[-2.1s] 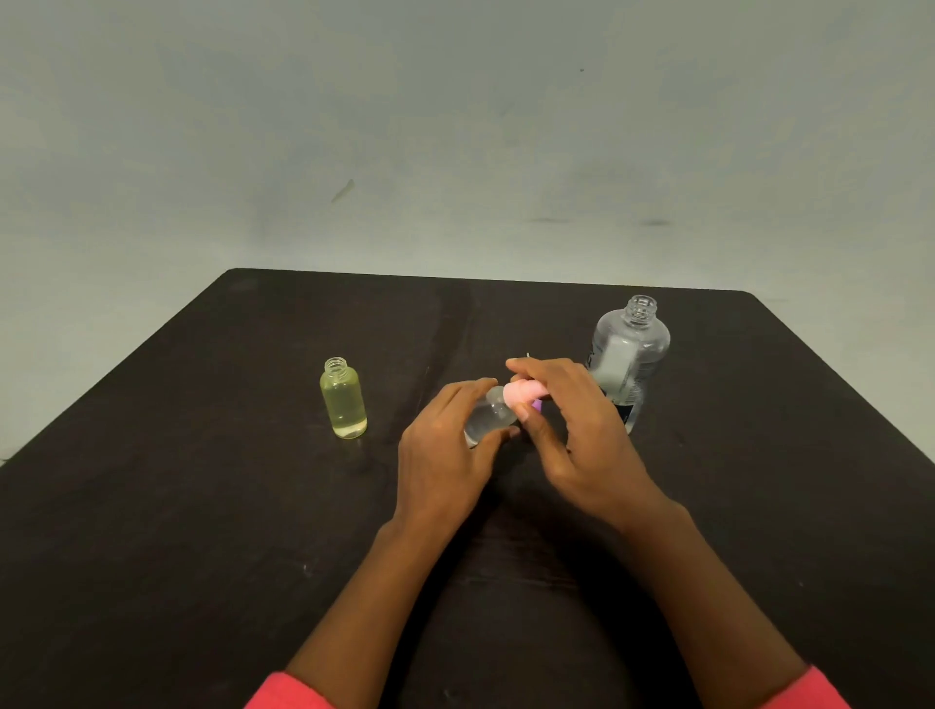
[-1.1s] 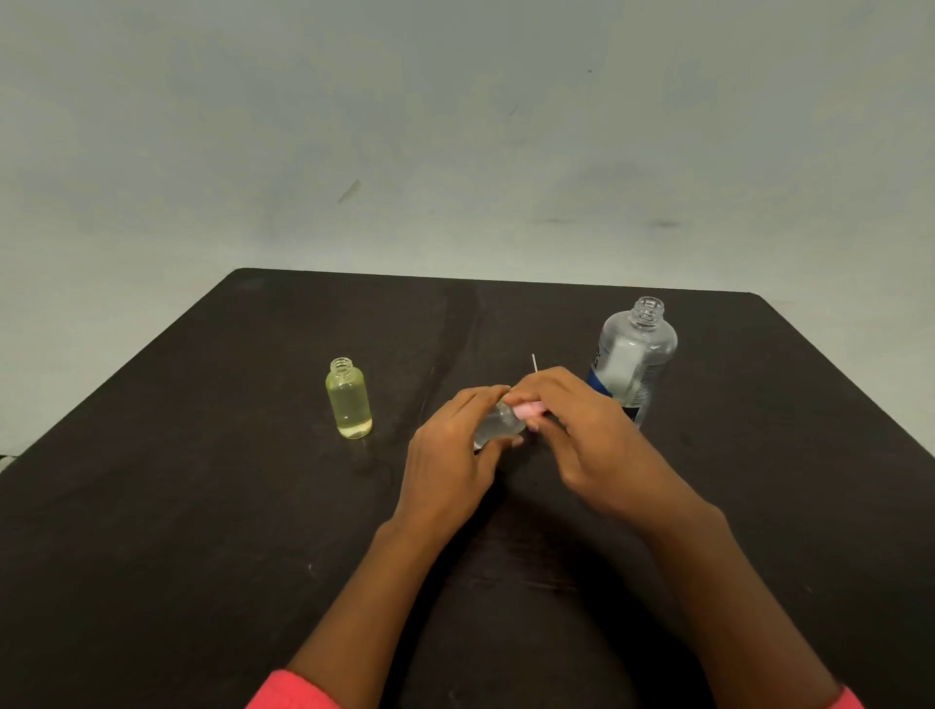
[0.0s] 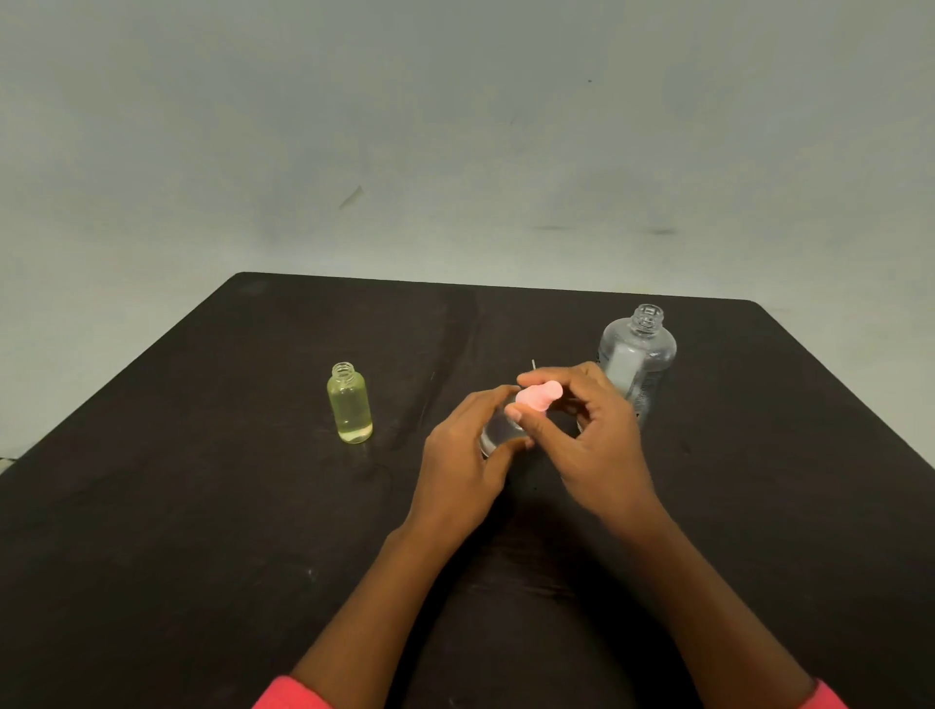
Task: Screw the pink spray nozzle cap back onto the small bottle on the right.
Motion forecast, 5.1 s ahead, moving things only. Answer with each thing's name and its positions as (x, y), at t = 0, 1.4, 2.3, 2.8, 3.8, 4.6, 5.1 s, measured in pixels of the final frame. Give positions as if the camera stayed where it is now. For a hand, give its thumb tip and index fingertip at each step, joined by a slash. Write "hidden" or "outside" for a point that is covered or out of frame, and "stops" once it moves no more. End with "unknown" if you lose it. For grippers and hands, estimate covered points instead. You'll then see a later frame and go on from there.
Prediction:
right hand: (514, 408)/(522, 375) (524, 392)/(544, 334) (518, 404)/(535, 374) (526, 394)/(525, 362) (520, 405)/(527, 383) (523, 398)/(518, 367) (521, 405)/(523, 366)

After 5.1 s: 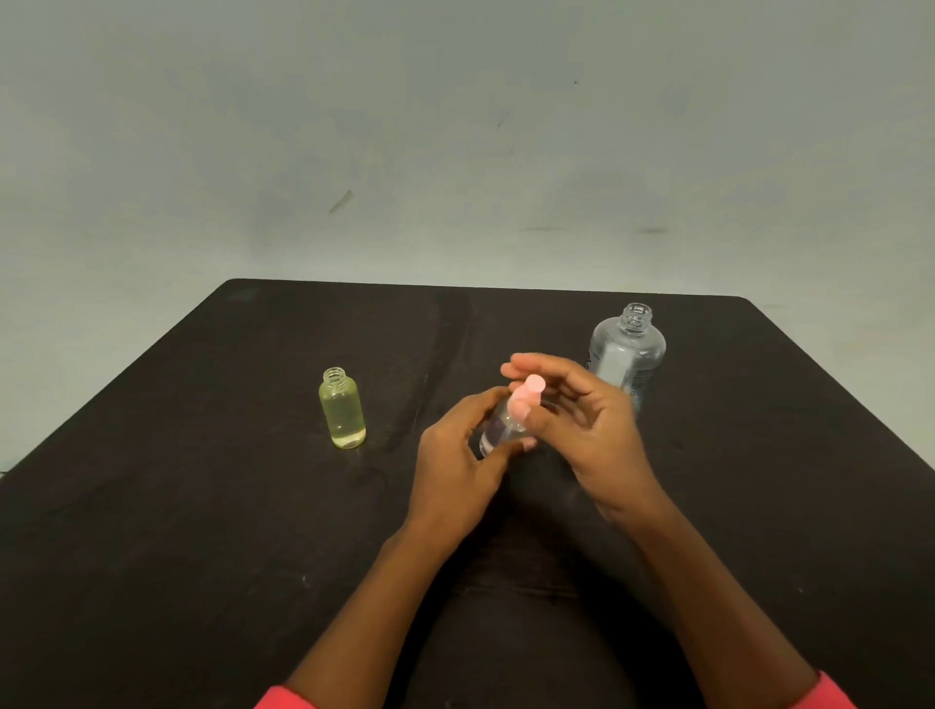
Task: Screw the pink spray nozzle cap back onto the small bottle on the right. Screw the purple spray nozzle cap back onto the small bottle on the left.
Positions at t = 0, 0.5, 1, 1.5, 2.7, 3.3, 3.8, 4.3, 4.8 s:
pink spray nozzle cap: (527, 393) (533, 393) (521, 390) (433, 361) (445, 358) stops
small clear bottle: (501, 427) (502, 430) (499, 424) (434, 399) (446, 395) stops
purple spray nozzle cap: (528, 424) (528, 424) (528, 424) (528, 424) (553, 376) (590, 361) (639, 344) (609, 344) (530, 376)
small yellow bottle: (342, 409) (342, 409) (342, 409) (342, 409) (342, 409) (342, 400) (457, 392) (484, 412) (494, 420)
left hand: (530, 435)/(518, 383) (535, 440)/(521, 391) (531, 436)/(514, 386) (460, 400)/(436, 364) (428, 376)/(386, 337) (362, 395)/(332, 383) (489, 397)/(452, 361) (516, 428)/(484, 381) (526, 433)/(495, 381)
right hand: (512, 407)/(513, 368) (515, 398)/(520, 366) (523, 391)/(538, 354) (524, 419)/(523, 375) (546, 386)/(551, 359) (579, 367)/(597, 344) (628, 342)/(672, 330) (599, 348)/(632, 326) (521, 391)/(537, 347)

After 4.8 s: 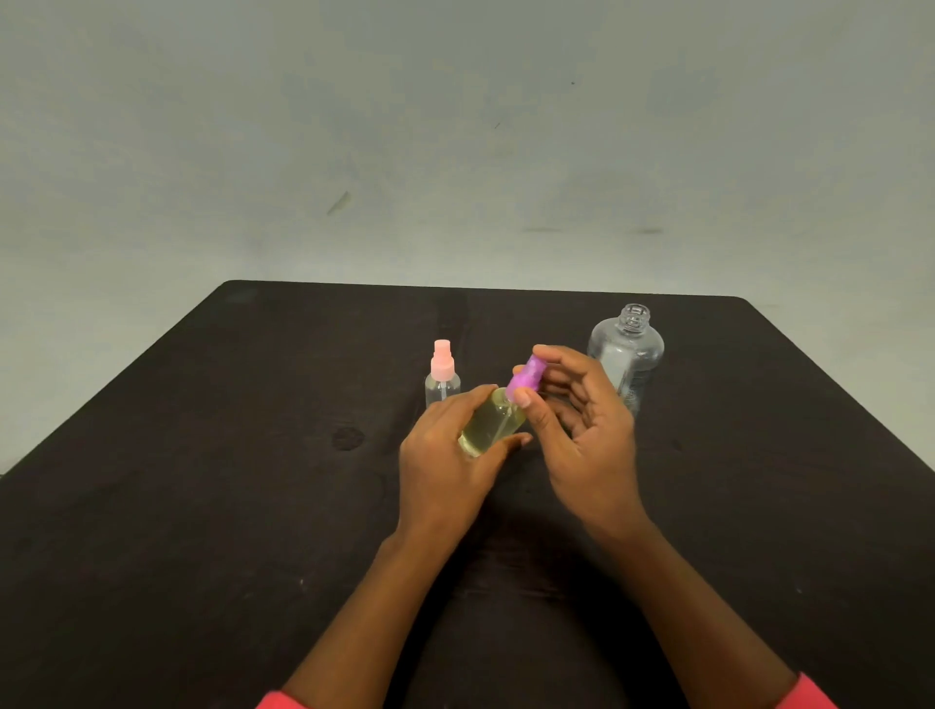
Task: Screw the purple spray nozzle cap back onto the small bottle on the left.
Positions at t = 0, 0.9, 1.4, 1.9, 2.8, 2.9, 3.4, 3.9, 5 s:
purple spray nozzle cap: (527, 377) (523, 378) (536, 385) (528, 387) (546, 395) (543, 389) (536, 387) (535, 386) (500, 363)
small yellow bottle: (492, 421) (494, 422) (496, 428) (493, 429) (503, 439) (499, 436) (498, 431) (502, 430) (480, 411)
left hand: (524, 433)/(493, 382) (535, 434)/(502, 384) (538, 439)/(514, 391) (538, 442)/(510, 388) (546, 445)/(526, 389) (543, 440)/(525, 385) (541, 440)/(522, 386) (541, 440)/(520, 383) (520, 415)/(479, 371)
right hand: (519, 392)/(535, 348) (515, 399)/(531, 339) (505, 410)/(533, 350) (502, 410)/(525, 347) (500, 404)/(529, 356) (504, 403)/(530, 343) (503, 408)/(529, 357) (508, 407)/(527, 361) (527, 378)/(556, 330)

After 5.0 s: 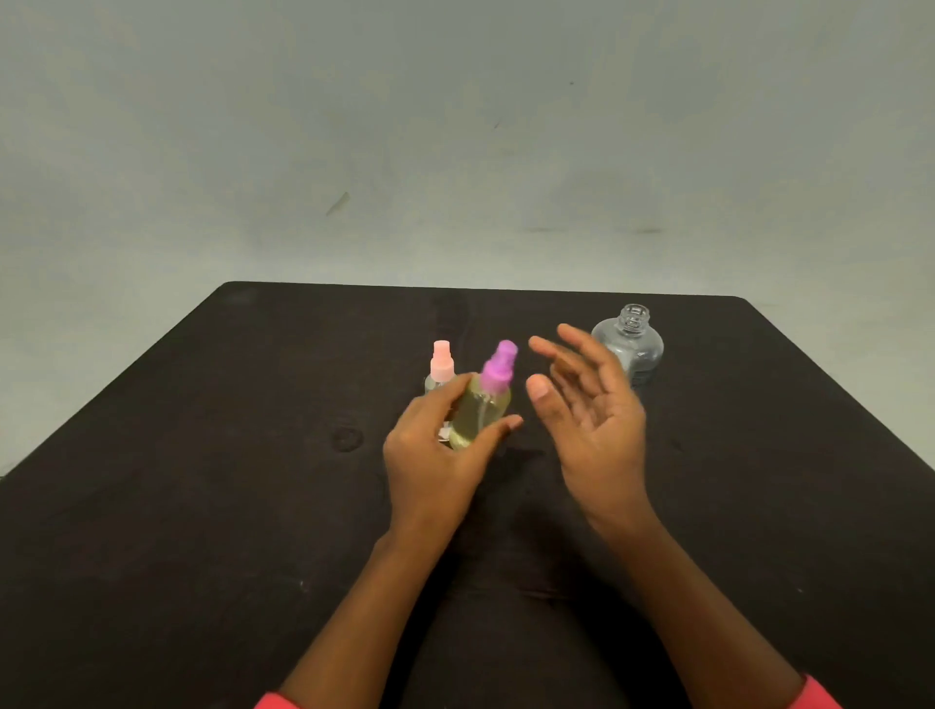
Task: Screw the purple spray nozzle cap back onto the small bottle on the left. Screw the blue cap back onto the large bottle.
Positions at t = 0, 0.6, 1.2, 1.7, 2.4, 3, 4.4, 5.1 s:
purple spray nozzle cap: (500, 364) (351, 347) (347, 358) (343, 363) stops
small yellow bottle: (479, 412) (351, 391) (350, 398) (347, 403) stops
large clear bottle with blue label: (631, 348) (615, 379) (695, 341) (608, 366) (487, 397) (487, 411) (506, 426) (509, 430)
blue screw cap: hidden hidden (598, 390) (598, 390) (598, 390) (598, 390) (523, 348) (532, 356)
left hand: (520, 416)/(479, 372) (374, 376)/(341, 359) (370, 385)/(342, 372) (368, 391)/(338, 378) (532, 425)/(466, 353) (531, 426)/(459, 348) (551, 446)/(503, 365) (557, 451)/(507, 368)
right hand: (527, 379)/(555, 330) (603, 389)/(647, 329) (656, 334)/(732, 315) (569, 370)/(635, 330) (478, 454)/(505, 362) (565, 394)/(591, 355) (500, 368)/(531, 332) (501, 377)/(533, 337)

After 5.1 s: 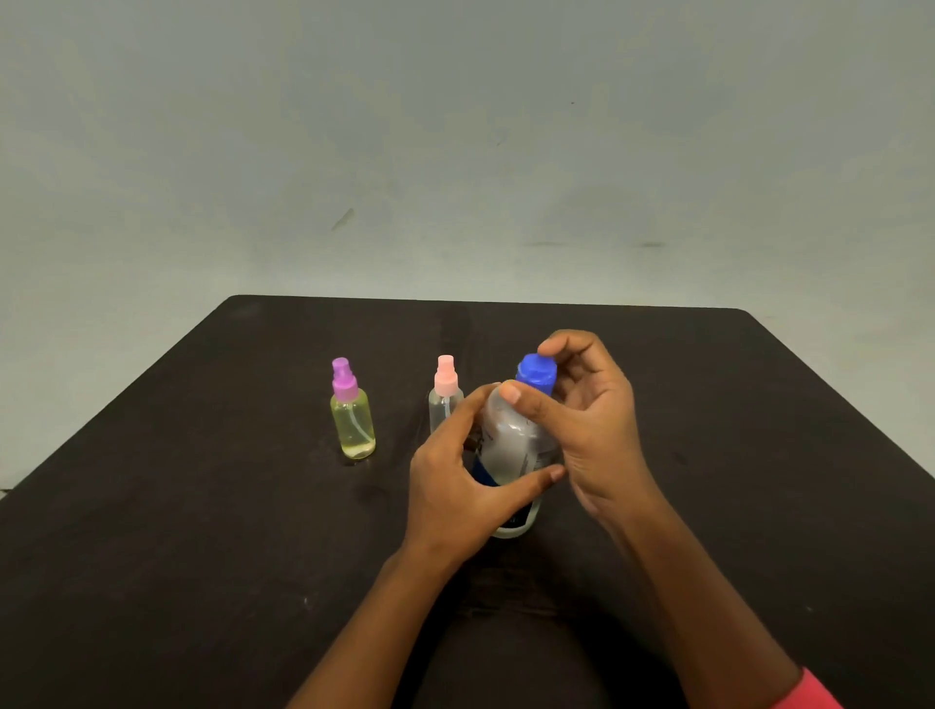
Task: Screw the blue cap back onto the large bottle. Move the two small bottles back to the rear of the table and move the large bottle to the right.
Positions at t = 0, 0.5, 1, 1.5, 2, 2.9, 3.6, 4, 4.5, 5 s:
purple spray nozzle cap: (343, 379) (343, 379) (343, 379) (343, 379) (343, 379) (343, 379) (343, 379) (343, 379) (354, 379) (401, 363)
small yellow bottle: (352, 425) (352, 425) (352, 425) (352, 425) (352, 425) (352, 425) (352, 425) (352, 425) (356, 423) (403, 405)
large clear bottle with blue label: (514, 447) (512, 447) (510, 447) (511, 446) (510, 447) (513, 447) (559, 434) (641, 401) stops
blue screw cap: (536, 373) (531, 371) (527, 367) (526, 368) (522, 368) (527, 369) (573, 361) (660, 330) stops
left hand: (562, 468)/(511, 384) (560, 467)/(510, 383) (557, 465)/(507, 382) (557, 464)/(505, 380) (556, 465)/(503, 379) (561, 467)/(508, 381) (564, 466)/(468, 363) (366, 413)/(300, 376) (381, 424)/(355, 400) (416, 418)/(401, 395)
right hand: (505, 394)/(537, 354) (501, 397)/(536, 356) (518, 379)/(518, 351) (520, 377)/(513, 349) (529, 373)/(509, 346) (529, 379)/(516, 343) (543, 434)/(538, 362) (618, 351)/(697, 310) (427, 438)/(455, 385) (429, 423)/(443, 384)

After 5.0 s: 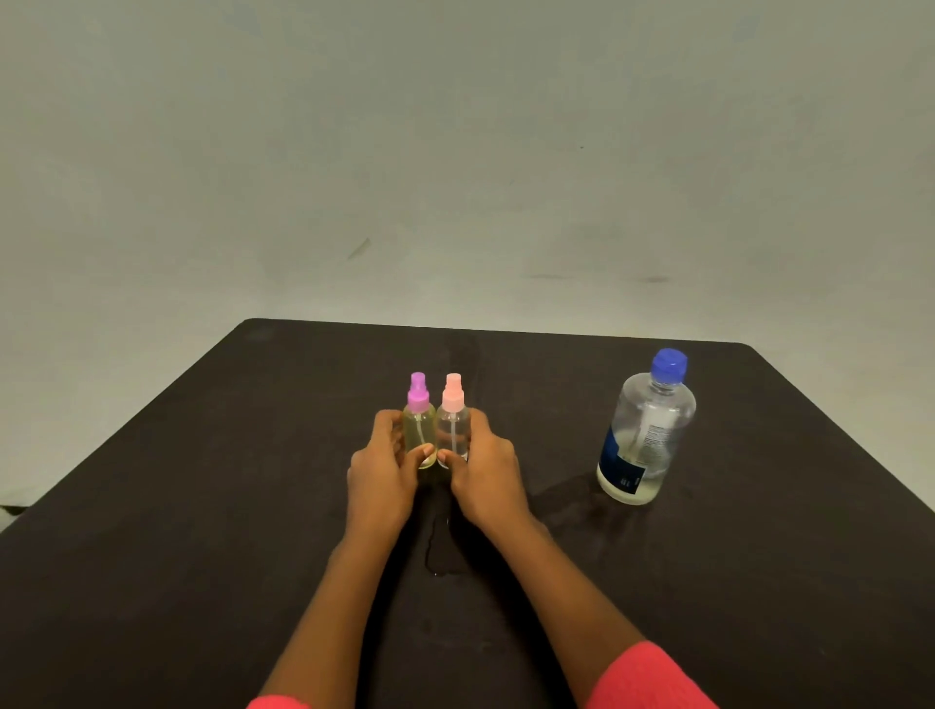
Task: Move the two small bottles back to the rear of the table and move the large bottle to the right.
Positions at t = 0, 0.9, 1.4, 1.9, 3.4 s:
pink spray nozzle cap: (453, 392) (465, 291) stops
small clear bottle: (453, 433) (465, 318) stops
purple spray nozzle cap: (418, 392) (445, 285) stops
small yellow bottle: (419, 433) (444, 313) stops
large clear bottle with blue label: (646, 437) (646, 437) (646, 437) (646, 437) (542, 351)
blue screw cap: (669, 365) (669, 365) (669, 365) (669, 365) (548, 297)
left hand: (429, 445)/(414, 422) (447, 327)/(437, 317) (453, 335)/(407, 312) (475, 394)/(458, 368) (533, 378)/(521, 339)
right hand: (440, 450)/(455, 412) (461, 347)/(475, 316) (460, 337)/(493, 312) (485, 387)/(471, 359) (526, 361)/(554, 340)

